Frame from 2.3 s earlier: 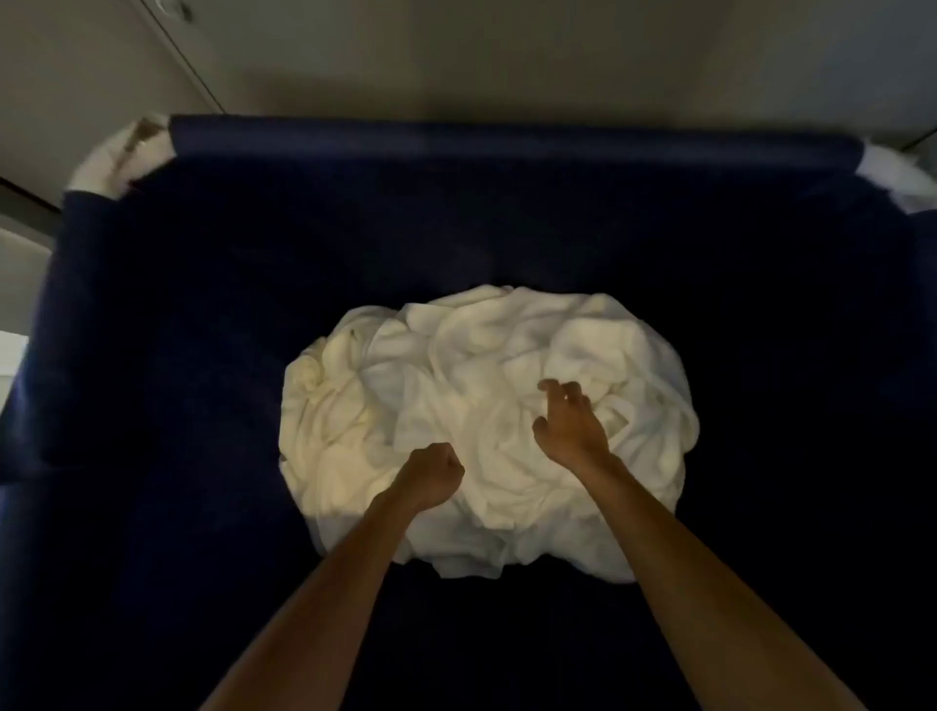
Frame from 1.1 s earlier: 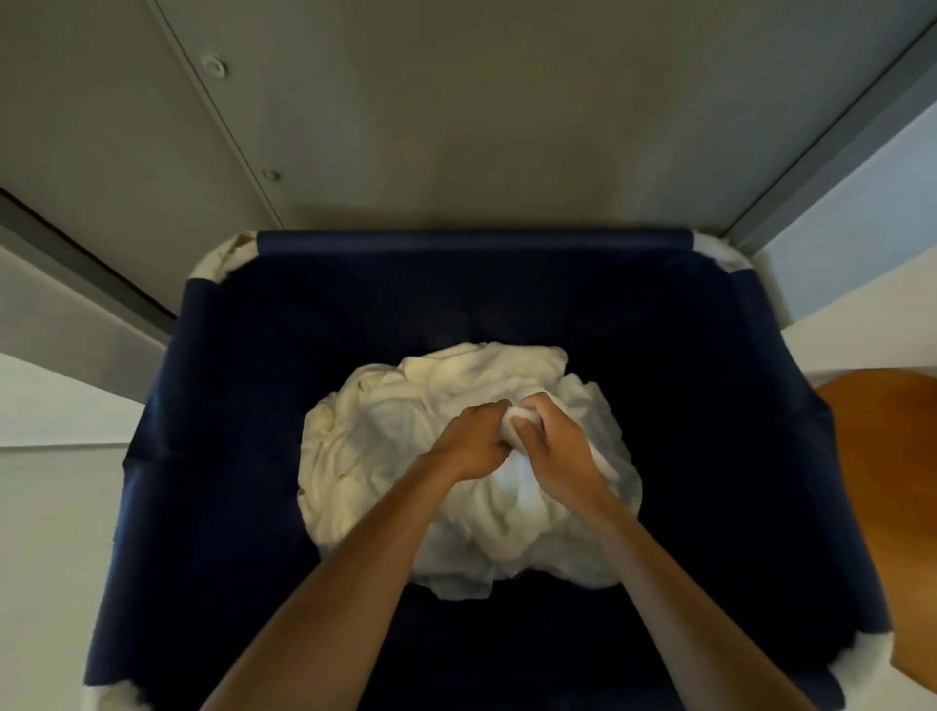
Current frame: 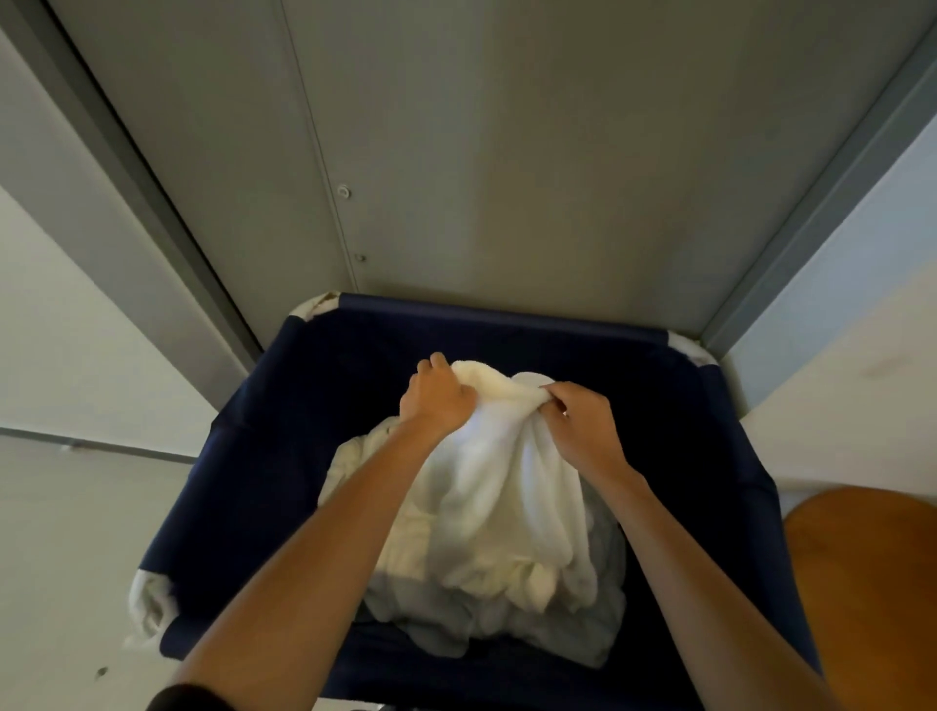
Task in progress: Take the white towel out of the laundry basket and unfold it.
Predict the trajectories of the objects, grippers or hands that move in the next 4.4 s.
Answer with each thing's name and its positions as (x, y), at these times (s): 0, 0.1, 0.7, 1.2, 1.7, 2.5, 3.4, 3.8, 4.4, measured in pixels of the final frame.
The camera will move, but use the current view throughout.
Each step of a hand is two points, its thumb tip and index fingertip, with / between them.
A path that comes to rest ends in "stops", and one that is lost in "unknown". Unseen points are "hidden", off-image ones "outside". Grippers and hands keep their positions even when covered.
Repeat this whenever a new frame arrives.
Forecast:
white towel: (505, 469) (503, 472) (487, 452) (443, 450) (487, 472) (444, 471) (440, 488) (429, 489) (450, 497)
left hand: (464, 385)/(443, 369) (475, 390)/(458, 394) (471, 382)/(477, 373) (453, 339)/(465, 342) (483, 401)/(481, 392) (444, 353)/(452, 363) (472, 387)/(464, 406) (430, 399)/(424, 407) (470, 413)/(470, 406)
right hand: (547, 399)/(532, 403) (538, 392)/(524, 396) (525, 379)/(530, 392) (482, 424)/(492, 431) (498, 345)/(479, 349) (502, 427)/(501, 428) (466, 456)/(513, 413) (481, 451)/(482, 468) (481, 414)/(487, 394)

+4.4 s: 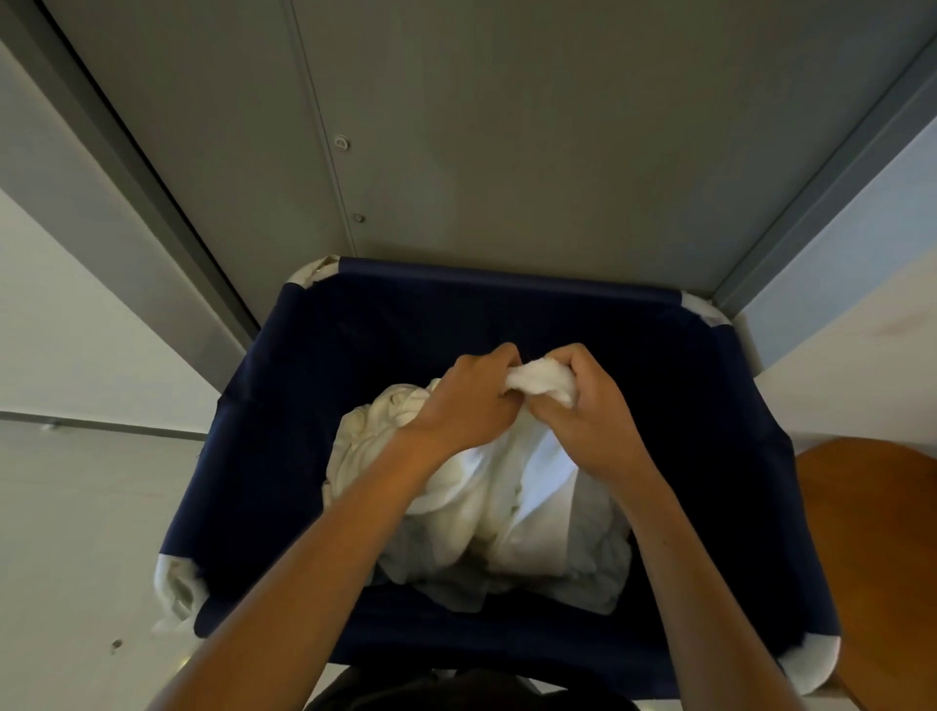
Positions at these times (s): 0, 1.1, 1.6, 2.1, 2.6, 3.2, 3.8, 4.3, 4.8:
white towel: (505, 476) (501, 467) (504, 459) (489, 467) (491, 459) (493, 459) (473, 445) (497, 504) (486, 485)
left hand: (516, 387)/(517, 380) (486, 343)/(519, 334) (506, 344)/(525, 340) (521, 348)/(514, 354) (509, 349)/(504, 343) (524, 341)/(521, 344) (424, 317)/(425, 304) (506, 435)/(515, 425) (492, 409)/(497, 400)
right hand: (530, 389)/(536, 368) (543, 387)/(537, 389) (573, 374)/(558, 379) (510, 400)/(525, 398) (544, 437)/(540, 449) (537, 426)/(541, 423) (541, 474)/(544, 489) (506, 442)/(506, 430) (540, 422)/(542, 415)

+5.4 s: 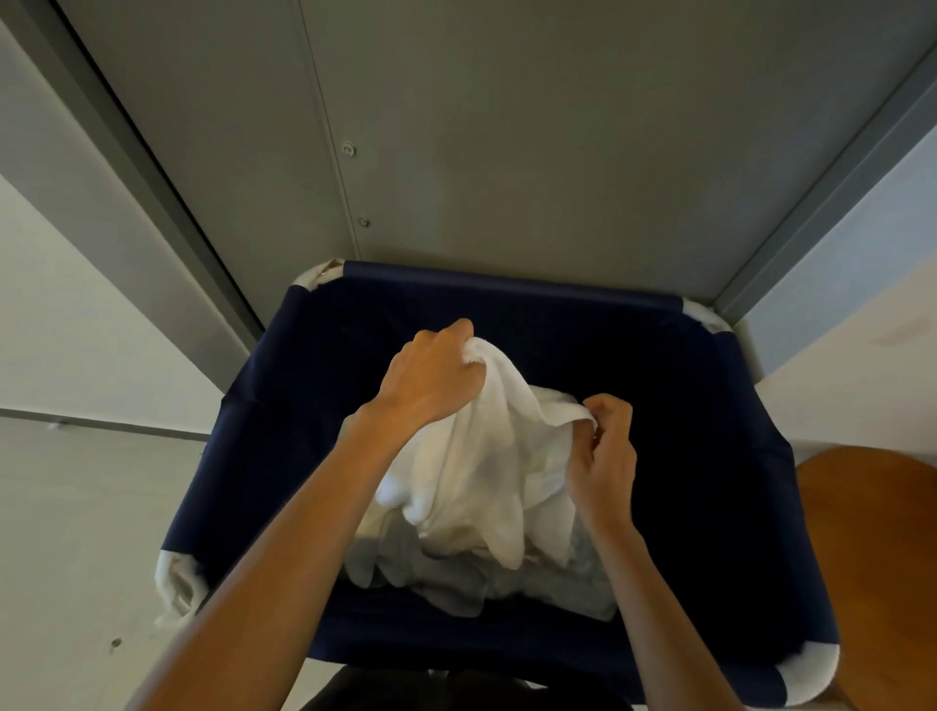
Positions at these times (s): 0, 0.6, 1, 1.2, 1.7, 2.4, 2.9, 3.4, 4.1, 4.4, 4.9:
white towel: (483, 454) (454, 457) (455, 459) (451, 464) (484, 501) (467, 474) (452, 476) (452, 474) (481, 475) (480, 509) (480, 496)
left hand: (466, 358)/(466, 358) (464, 362)/(469, 351) (465, 371)/(469, 364) (426, 373)/(425, 366) (499, 424)/(492, 411) (458, 398)/(469, 396) (457, 394)/(468, 390) (456, 390)/(466, 385) (449, 427)/(456, 406) (512, 455)/(509, 439) (508, 435)/(507, 441)
right hand: (585, 414)/(583, 406) (491, 462)/(485, 451) (487, 463)/(494, 469) (528, 452)/(528, 467) (503, 420)/(504, 431) (548, 457)/(533, 466) (479, 503)/(501, 481) (449, 518)/(480, 491) (534, 451)/(529, 455) (516, 443)/(519, 457) (552, 454)/(536, 445)

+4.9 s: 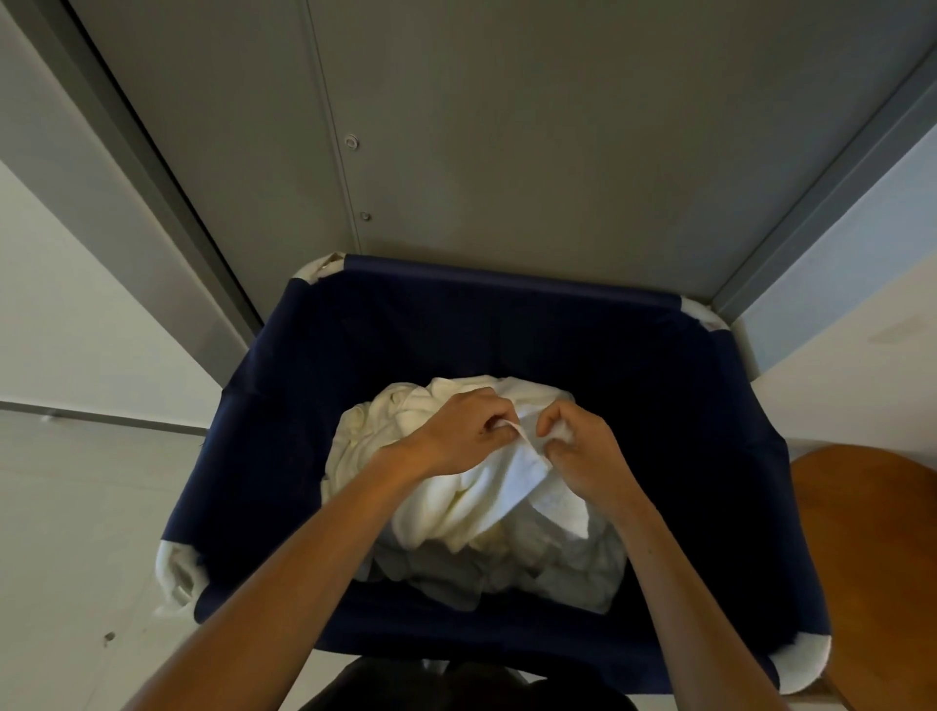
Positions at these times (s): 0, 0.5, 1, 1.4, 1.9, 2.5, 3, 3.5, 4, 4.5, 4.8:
white towel: (483, 487) (485, 484) (494, 487) (501, 490) (503, 499) (501, 482) (514, 479) (504, 460) (518, 476) (528, 468) (526, 483)
left hand: (511, 427)/(509, 433) (516, 424)/(517, 432) (532, 435)/(540, 441) (522, 420)/(528, 420) (532, 416)/(526, 425) (510, 450)/(508, 435) (490, 473)/(482, 465) (460, 401)/(444, 406) (450, 441)/(441, 450) (454, 472)/(457, 463) (440, 459)/(440, 468)
right hand: (554, 446)/(539, 436) (566, 448)/(555, 436) (556, 409)/(545, 405) (561, 427)/(554, 412) (541, 444)/(540, 435) (556, 431)/(566, 444) (594, 437)/(592, 435) (618, 411)/(601, 407) (632, 416)/(608, 394) (649, 385)/(647, 363) (654, 385)/(646, 365)

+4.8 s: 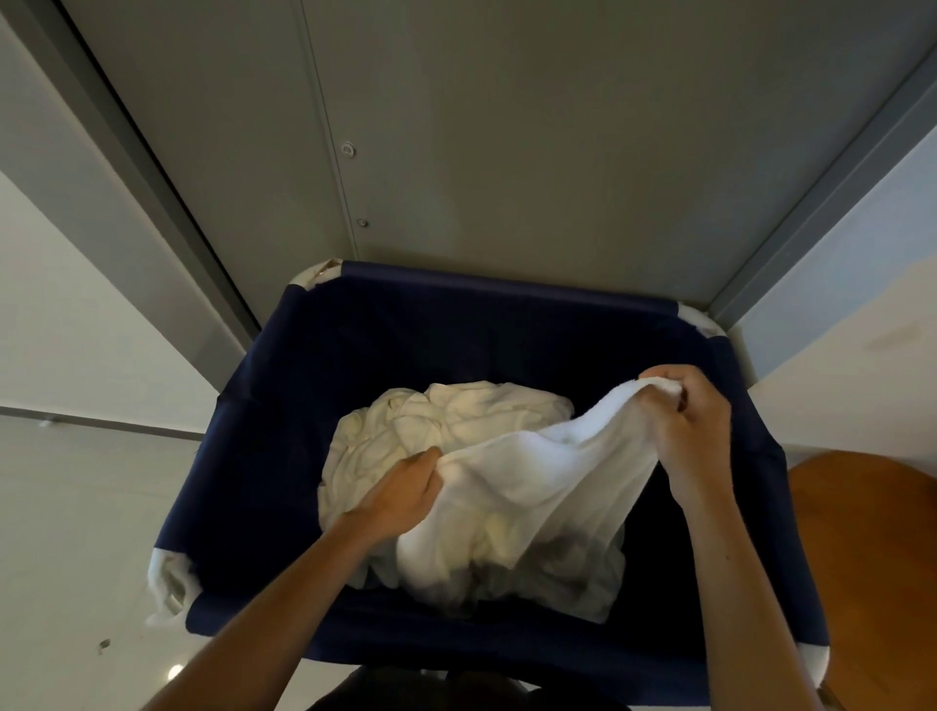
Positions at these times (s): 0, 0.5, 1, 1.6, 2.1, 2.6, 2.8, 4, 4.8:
white towel: (520, 491) (489, 520) (505, 501) (480, 475) (497, 512) (479, 517) (479, 517) (504, 444) (483, 370)
left hand: (434, 466)/(434, 476) (503, 459)/(499, 441) (420, 493)/(422, 476) (362, 451)/(359, 467) (471, 444)/(461, 463) (489, 452)/(493, 463) (497, 446)/(511, 455) (365, 335)/(368, 334) (325, 222)/(330, 227)
right hand: (647, 394)/(639, 374) (533, 449)/(517, 450) (598, 436)/(583, 431) (623, 419)/(616, 405) (554, 455)/(557, 468) (493, 457)/(505, 462) (487, 466)/(510, 454) (636, 388)/(641, 374) (688, 313)/(691, 301)

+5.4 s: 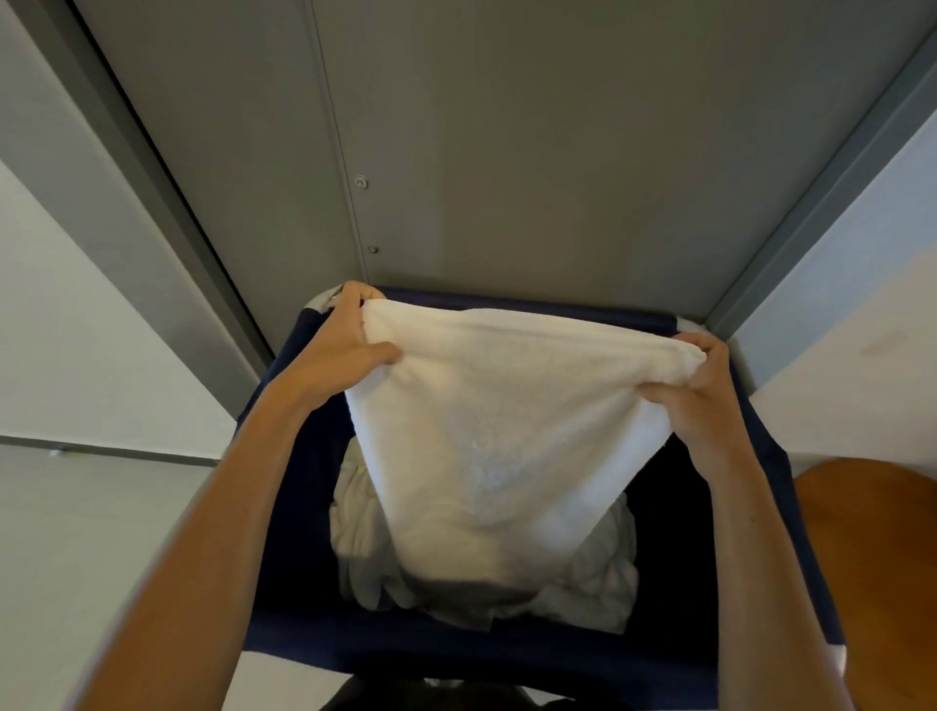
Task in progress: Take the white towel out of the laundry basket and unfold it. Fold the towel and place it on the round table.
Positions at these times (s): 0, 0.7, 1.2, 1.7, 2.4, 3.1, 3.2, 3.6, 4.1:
white towel: (505, 432) (516, 427) (682, 443) outside outside outside outside outside outside
left hand: (400, 349)/(390, 306) (416, 308)/(423, 298) (581, 266)/(586, 260) (913, 298)/(918, 300) outside outside outside outside outside
right hand: (636, 385)/(669, 341) (688, 406)/(715, 375) (932, 404)/outside outside outside outside outside outside outside

